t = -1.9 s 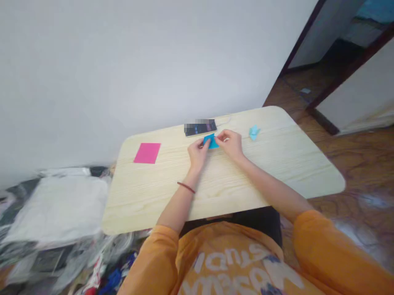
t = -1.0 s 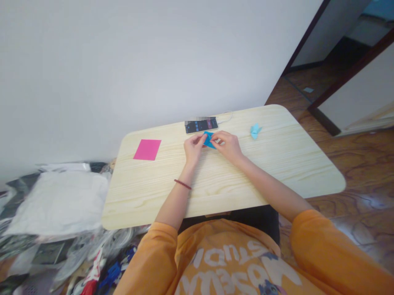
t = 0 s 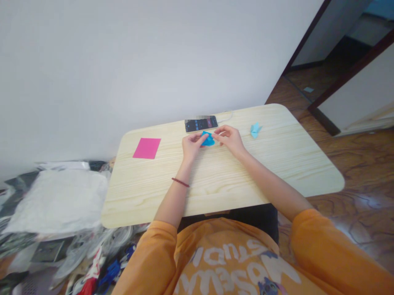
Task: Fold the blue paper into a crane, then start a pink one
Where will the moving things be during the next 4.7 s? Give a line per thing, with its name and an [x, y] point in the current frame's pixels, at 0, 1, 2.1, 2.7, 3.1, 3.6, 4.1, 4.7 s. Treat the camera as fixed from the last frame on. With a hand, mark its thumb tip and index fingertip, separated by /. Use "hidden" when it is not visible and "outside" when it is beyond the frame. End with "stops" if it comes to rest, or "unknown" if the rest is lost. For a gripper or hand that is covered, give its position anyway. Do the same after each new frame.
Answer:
right hand: [211, 135]/[214, 135] [209, 145]/[210, 143] [210, 143]/[212, 144] [209, 143]/[213, 144] [209, 144]/[213, 144] [208, 146]/[213, 145] stops

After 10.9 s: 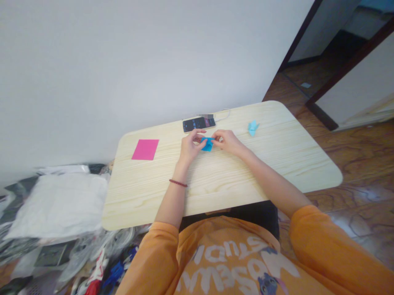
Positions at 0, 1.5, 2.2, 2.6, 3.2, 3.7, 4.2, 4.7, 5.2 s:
bright blue folded origami paper: [207, 144] [207, 139] [211, 140] [212, 138] [212, 142] stops
left hand: [207, 141]/[205, 133] [202, 136]/[201, 130] [209, 136]/[209, 134] [210, 136]/[209, 136] [212, 137]/[211, 138] [214, 140]/[212, 139] stops
right hand: [211, 141]/[211, 143] [207, 136]/[210, 139] [213, 136]/[209, 134] [212, 134]/[212, 135] stops

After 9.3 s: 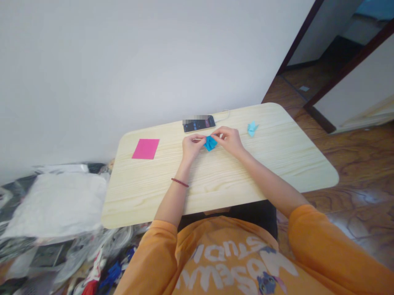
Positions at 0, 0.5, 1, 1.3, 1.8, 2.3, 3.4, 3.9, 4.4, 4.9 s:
bright blue folded origami paper: [210, 143] [206, 142] [205, 141] [205, 141] [206, 135] [205, 131] [212, 132] [212, 136] [212, 136] [207, 130]
left hand: [206, 139]/[206, 138] [204, 136]/[200, 131] [205, 134]/[199, 132] [204, 135]/[200, 134] [204, 136]/[200, 128] [204, 133]/[198, 122] [209, 135]/[204, 131] [209, 136]/[206, 135] [209, 135]/[205, 135] [202, 133]/[198, 132]
right hand: [211, 136]/[211, 138] [210, 137]/[208, 139] [209, 139]/[207, 138] [208, 140]/[207, 137] [209, 139]/[207, 128] [209, 137]/[203, 134] [217, 129]/[218, 128] [214, 130]/[215, 134] [213, 128]/[219, 136] [214, 128]/[214, 134]

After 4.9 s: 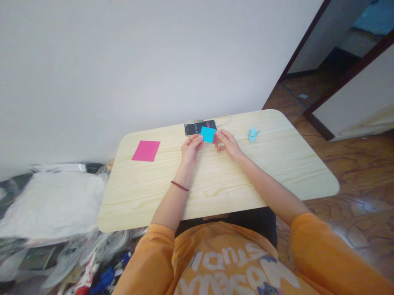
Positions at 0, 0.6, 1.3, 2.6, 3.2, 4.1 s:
bright blue folded origami paper: [208, 134] [206, 142] [207, 141] [213, 145] stops
left hand: [203, 136]/[199, 136] [205, 138]/[203, 136] [206, 138]/[205, 133] [210, 139]/[207, 139] stops
right hand: [216, 133]/[216, 139] [211, 140]/[216, 141] [212, 142]/[214, 137] stops

